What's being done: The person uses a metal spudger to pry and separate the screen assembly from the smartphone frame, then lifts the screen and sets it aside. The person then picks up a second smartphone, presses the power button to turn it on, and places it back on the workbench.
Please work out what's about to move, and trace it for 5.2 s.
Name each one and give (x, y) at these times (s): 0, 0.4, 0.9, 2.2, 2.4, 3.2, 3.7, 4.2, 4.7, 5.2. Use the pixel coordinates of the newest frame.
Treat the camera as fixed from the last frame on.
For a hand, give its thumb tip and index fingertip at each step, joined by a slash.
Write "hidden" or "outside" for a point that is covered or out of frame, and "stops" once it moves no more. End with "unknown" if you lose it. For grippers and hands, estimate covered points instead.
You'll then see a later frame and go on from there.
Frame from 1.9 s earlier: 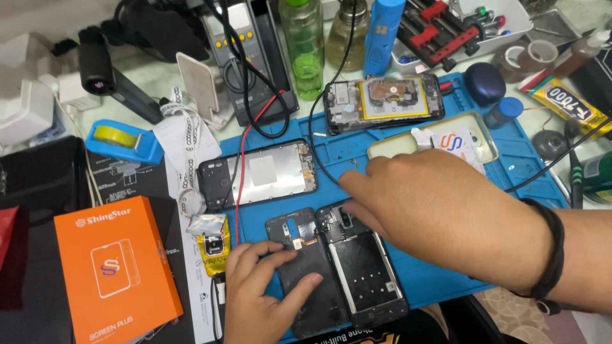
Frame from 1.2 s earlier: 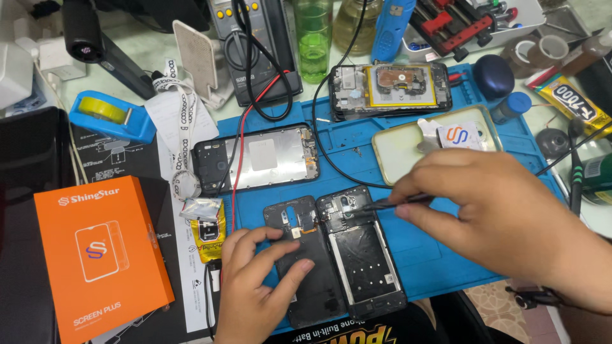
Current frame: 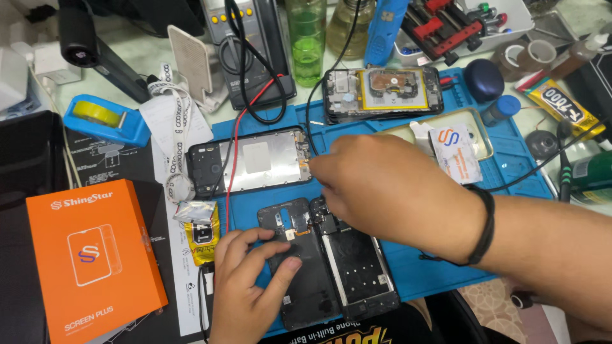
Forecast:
thin dark metal spudger: hidden hidden hidden (356, 215) (366, 187) (364, 186) (362, 188) (353, 189) (348, 202) (342, 216)
right hand: (327, 192)/(330, 183) (316, 203)/(315, 197) (329, 194)/(312, 184) (361, 227)/(359, 213) (360, 197)/(360, 184) (351, 198)/(350, 188) (352, 198)/(351, 189) (343, 197)/(345, 189) (306, 198)/(293, 194) (331, 200)/(327, 193)

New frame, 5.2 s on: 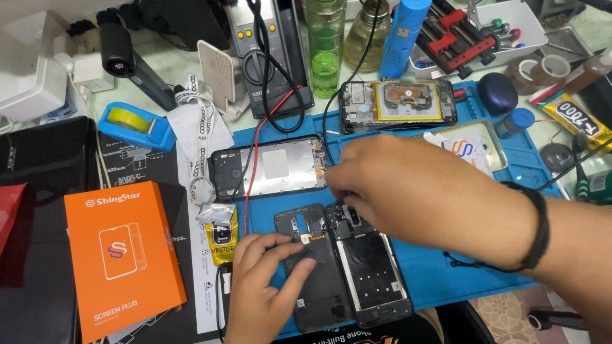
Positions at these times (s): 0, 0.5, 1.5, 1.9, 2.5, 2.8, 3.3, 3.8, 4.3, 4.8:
thin dark metal spudger: (360, 219) (355, 232) hidden hidden (355, 240) (357, 226) (357, 200) hidden hidden hidden
left hand: (309, 265)/(298, 250) (307, 267)/(302, 256) (310, 266)/(300, 252) (325, 283)/(302, 255) (318, 278)/(302, 251) (314, 273)/(305, 262) (318, 276)/(303, 259) stops
right hand: (350, 204)/(346, 197) (359, 243)/(361, 231) (361, 244)/(347, 232) (370, 243)/(359, 227) (365, 256)/(362, 239) (363, 234)/(365, 222) (353, 211)/(349, 200) (336, 233)/(353, 221) (334, 217)/(313, 204) (350, 219)/(327, 207)

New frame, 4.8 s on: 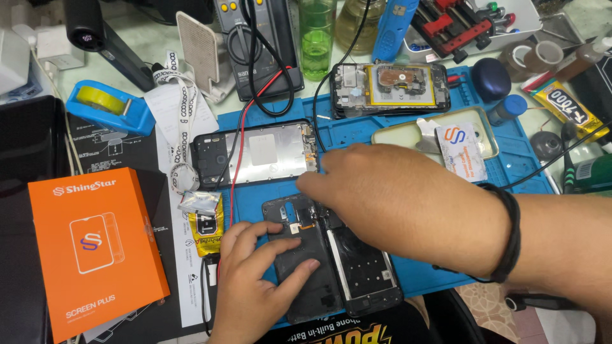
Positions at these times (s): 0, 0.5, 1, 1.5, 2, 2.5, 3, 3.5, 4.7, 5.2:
thin dark metal spudger: hidden (351, 199) (380, 213) (404, 204) hidden hidden hidden hidden hidden (371, 242)
left hand: (313, 267)/(295, 246) (298, 255)/(286, 238) (300, 260)/(293, 253) (302, 258)/(293, 247) (303, 257)/(293, 245) (305, 256)/(295, 241) (309, 261)/(297, 248) (308, 260)/(297, 245) (303, 256)/(292, 243) (297, 256)/(294, 245)
right hand: (343, 207)/(319, 194) (357, 213)/(353, 199) (393, 221)/(392, 208) (413, 216)/(411, 203) (409, 221)/(409, 217) (414, 227)/(373, 209) (415, 222)/(398, 210) (423, 229)/(385, 213) (435, 221)/(412, 214) (379, 250)/(376, 237)

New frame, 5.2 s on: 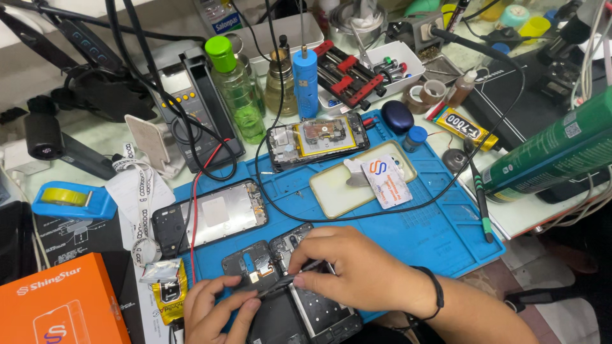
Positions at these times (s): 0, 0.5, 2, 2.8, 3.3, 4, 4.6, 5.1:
thin dark metal spudger: (292, 277) (332, 211) hidden hidden (305, 214) (314, 213) hidden hidden
right hand: (299, 283)/(297, 272) (326, 219)/(336, 211) (310, 215)/(312, 206) (306, 221)/(294, 205) (312, 224)/(308, 209) (317, 218)/(320, 209) (290, 227)/(294, 213) (289, 227)/(310, 210)

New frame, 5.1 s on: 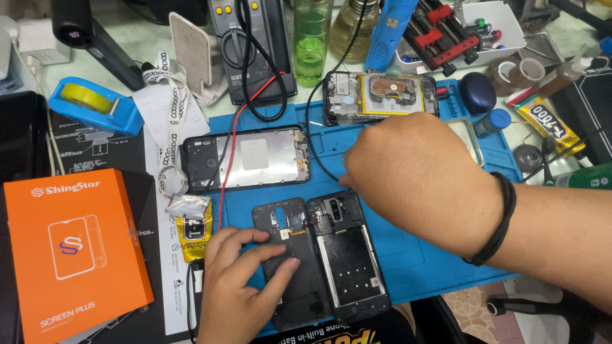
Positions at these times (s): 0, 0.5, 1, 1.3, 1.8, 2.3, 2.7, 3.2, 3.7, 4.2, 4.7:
thin dark metal spudger: hidden (354, 178) (363, 181) (354, 203) (340, 241) (393, 238) (387, 234) (353, 226) (350, 226) (347, 226) (344, 226)
left hand: (292, 265)/(279, 251) (291, 265)/(279, 251) (292, 265)/(279, 251) (292, 267)/(279, 253) (289, 270)/(283, 253) (284, 265)/(279, 254) (290, 267)/(279, 255) (288, 267)/(274, 253) (289, 268)/(275, 252) (301, 286)/(278, 253) (300, 284)/(281, 254)
right hand: (355, 191)/(383, 179) (352, 187)/(336, 160) (365, 196)/(363, 165) (375, 187)/(382, 172) (352, 252)/(352, 235) (405, 247)/(406, 232) (393, 248)/(402, 236) (359, 238)/(370, 222) (347, 227)/(320, 219) (358, 225)/(311, 200) (378, 238)/(360, 225)

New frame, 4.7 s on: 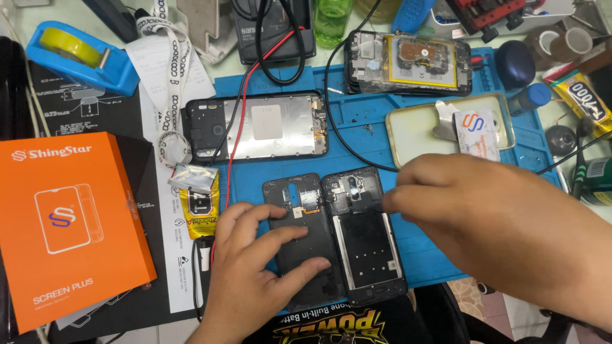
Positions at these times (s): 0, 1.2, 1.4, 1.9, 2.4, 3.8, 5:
thin dark metal spudger: (375, 207) (399, 293) (399, 296) (388, 285) (398, 293) (402, 294) hidden
left hand: (321, 267)/(300, 235) (370, 342)/(368, 286) (369, 322)/(372, 282) (369, 310)/(370, 273) (363, 307)/(371, 272) (323, 264)/(321, 246) (349, 310)/(360, 275)
right hand: (415, 222)/(394, 206) (432, 310)/(436, 295) (432, 315)/(435, 301) (425, 319)/(434, 298) (462, 342)/(377, 295) (435, 321)/(432, 306) outside/(370, 319)

